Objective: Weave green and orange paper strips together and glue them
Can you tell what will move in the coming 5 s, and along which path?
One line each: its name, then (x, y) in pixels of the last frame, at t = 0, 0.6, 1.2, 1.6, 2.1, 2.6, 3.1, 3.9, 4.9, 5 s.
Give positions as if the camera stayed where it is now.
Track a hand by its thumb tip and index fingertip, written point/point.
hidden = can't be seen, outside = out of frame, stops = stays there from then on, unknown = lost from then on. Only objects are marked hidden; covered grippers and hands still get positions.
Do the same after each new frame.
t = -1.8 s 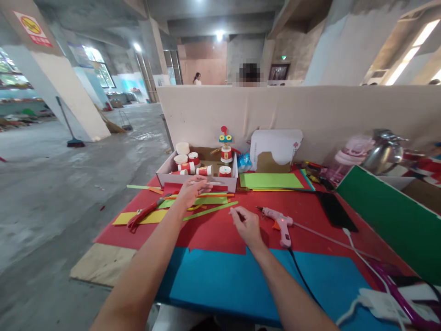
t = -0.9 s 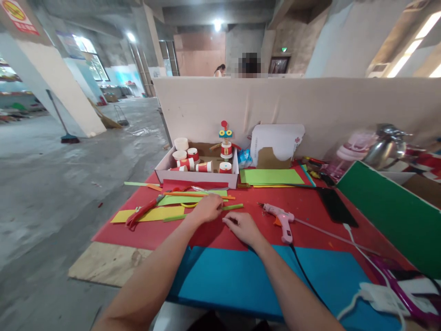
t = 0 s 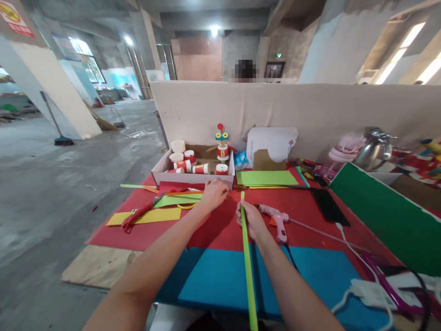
green paper strip: (247, 253) (246, 253) (242, 254) (252, 256) (251, 268) stops
orange paper strip: (193, 195) (198, 233) (198, 251) (197, 244) (199, 247) (195, 247) (192, 246) (187, 252) stops
pink hot glue gun: (277, 218) (277, 218) (277, 218) (277, 218) (269, 214) (266, 214) (263, 214) (257, 211) stops
left hand: (226, 191)/(228, 194) (227, 188)/(224, 194) (239, 208)/(233, 215) (230, 198)/(226, 206) (229, 201)/(226, 205) (230, 201)/(227, 206) (232, 203)/(228, 207) (233, 206)/(231, 210) stops
right hand: (238, 198)/(238, 208) (235, 201)/(233, 204) (232, 202)/(237, 207) (233, 201)/(231, 209) (258, 209)/(258, 212) unknown

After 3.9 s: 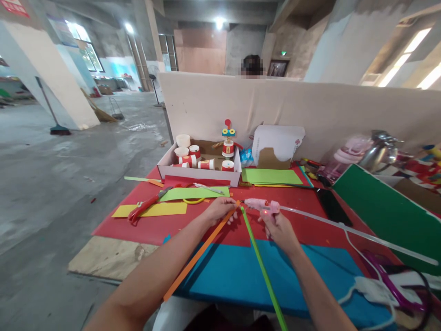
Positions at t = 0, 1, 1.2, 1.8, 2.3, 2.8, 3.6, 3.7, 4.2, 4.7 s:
pink hot glue gun: (266, 209) (265, 209) (264, 208) (264, 208) (264, 208) (265, 208) (265, 209) (266, 208) (280, 207) (282, 209)
right hand: (261, 211)/(260, 220) (260, 212)/(265, 222) (260, 212)/(264, 222) (260, 212)/(264, 224) (259, 212)/(262, 221) (260, 212)/(266, 224) (260, 212)/(261, 219) (261, 212)/(262, 220) (270, 208)/(270, 217) (277, 211)/(280, 223)

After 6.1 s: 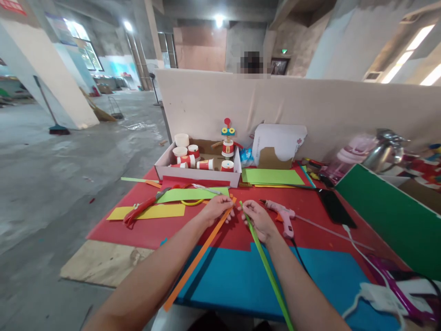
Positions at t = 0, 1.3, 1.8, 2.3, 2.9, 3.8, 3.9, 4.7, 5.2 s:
green paper strip: (264, 259) (267, 263) (266, 263) (269, 265) (270, 265) (276, 169) (273, 166) (264, 181) (234, 163)
orange paper strip: (204, 249) (202, 254) (202, 254) (202, 258) (206, 262) (239, 256) (247, 256) (264, 265) (293, 203)
left hand: (238, 200)/(233, 206) (243, 209)/(239, 214) (243, 210)/(239, 214) (241, 212)/(237, 215) (242, 211)/(237, 215) (226, 186)/(222, 190) (230, 190)/(225, 193) (241, 207)/(236, 212) (228, 188)/(225, 193)
right hand: (240, 206)/(245, 206) (239, 207)/(242, 208) (239, 207)/(242, 210) (238, 209)/(241, 213) (238, 210)/(242, 214) (240, 204)/(236, 204) (239, 195)/(236, 197) (235, 208)/(236, 209) (234, 204)/(235, 200)

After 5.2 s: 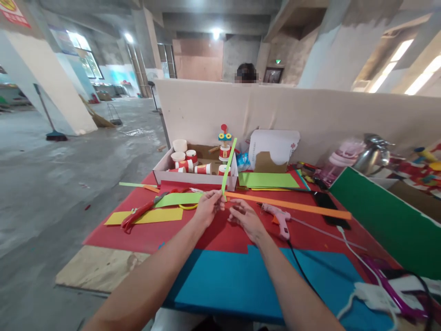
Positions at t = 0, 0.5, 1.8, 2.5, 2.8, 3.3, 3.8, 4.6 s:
green paper strip: (229, 166) (232, 175) (228, 177) (225, 176) (225, 175) (225, 175) (223, 173) (229, 175)
orange paper strip: (286, 204) (291, 206) (286, 208) (288, 199) (288, 198) (289, 196) (277, 188) (189, 204)
left hand: (224, 190)/(222, 196) (234, 199)/(232, 206) (235, 204)/(231, 207) (235, 204)/(232, 208) (235, 205)/(231, 208) (235, 206)/(231, 208) (234, 202)/(229, 206) (237, 206)/(234, 208)

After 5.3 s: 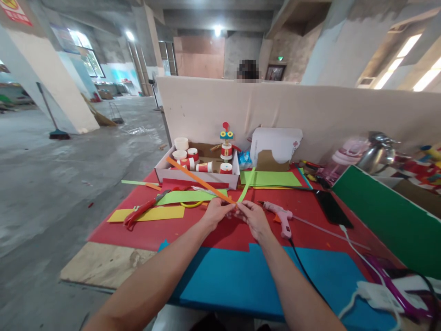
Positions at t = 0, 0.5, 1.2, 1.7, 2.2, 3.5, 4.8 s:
green paper strip: (248, 183) (256, 184) (264, 191) (269, 196) (270, 194) (280, 216) (194, 190)
orange paper strip: (200, 181) (202, 177) (224, 169) (232, 175) (220, 173) (232, 173) (251, 183)
left hand: (239, 204)/(236, 208) (234, 196)/(230, 203) (238, 200)/(233, 207) stops

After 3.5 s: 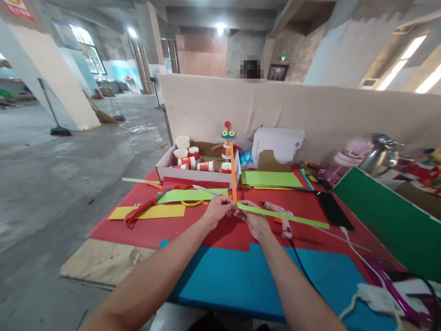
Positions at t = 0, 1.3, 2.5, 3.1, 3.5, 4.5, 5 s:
green paper strip: (281, 216) (195, 188) (225, 165) (228, 166) (231, 167) (258, 169) (281, 182)
orange paper strip: (234, 173) (252, 182) (277, 205) (279, 198) (282, 215) (201, 184) (212, 171)

